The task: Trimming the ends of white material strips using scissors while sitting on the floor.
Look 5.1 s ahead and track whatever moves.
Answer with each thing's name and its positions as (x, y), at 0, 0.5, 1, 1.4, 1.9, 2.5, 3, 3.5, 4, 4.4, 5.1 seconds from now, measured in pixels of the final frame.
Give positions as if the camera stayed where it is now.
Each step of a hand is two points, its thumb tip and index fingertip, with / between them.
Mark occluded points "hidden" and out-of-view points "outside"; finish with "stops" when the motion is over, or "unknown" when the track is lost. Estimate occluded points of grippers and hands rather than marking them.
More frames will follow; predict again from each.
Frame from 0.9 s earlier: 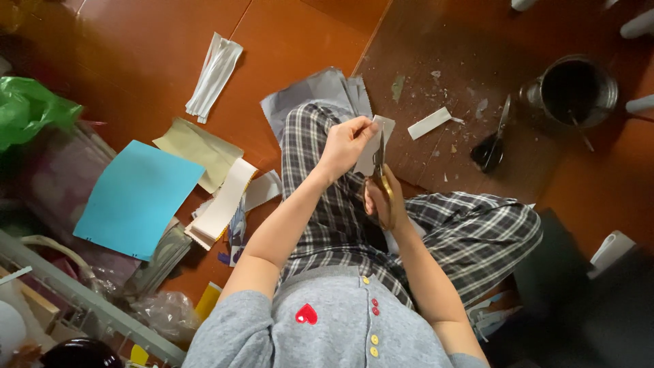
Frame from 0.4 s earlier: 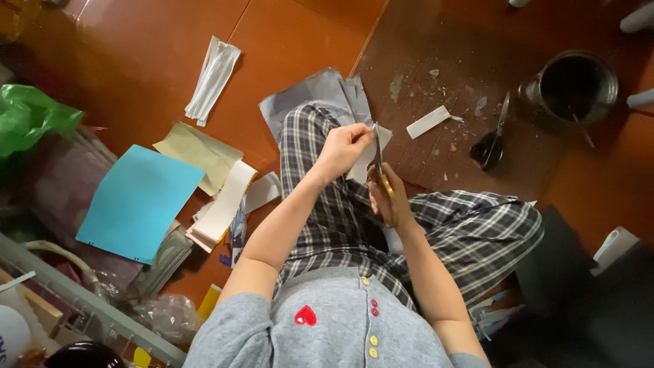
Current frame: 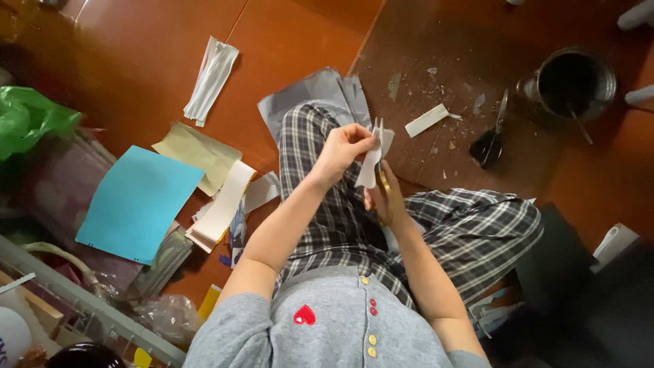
yellow-handled scissors: (379, 170) (348, 187) (331, 210) (332, 206) (334, 202) (353, 185) (355, 155) (291, 164) (259, 162) stops
white shaped material piece: (369, 164) (339, 186) (281, 204) (286, 194) hidden hidden (321, 188) (257, 161) (237, 152) (240, 154) (239, 158)
jagged white offcut scrap: hidden hidden hidden (312, 187) (314, 186) (260, 132) stops
left hand: (376, 138)/(372, 138) (343, 161)/(339, 160) (301, 186)/(302, 182) (303, 180)/(303, 177) (313, 203)/(308, 202) (256, 137)/(256, 136) (334, 160)/(334, 157) (257, 153)/(257, 145) (232, 140)/(230, 133) (236, 139)/(233, 132) (238, 143)/(235, 135)
right hand: (376, 168)/(368, 177) (339, 202)/(341, 198) (330, 222)/(328, 216) (334, 217)/(333, 213) (332, 214)/(330, 213) (347, 200)/(345, 195) (332, 170)/(339, 154) (279, 174)/(277, 170) (255, 169)/(250, 168) (252, 169)/(257, 171) (256, 169)/(250, 169)

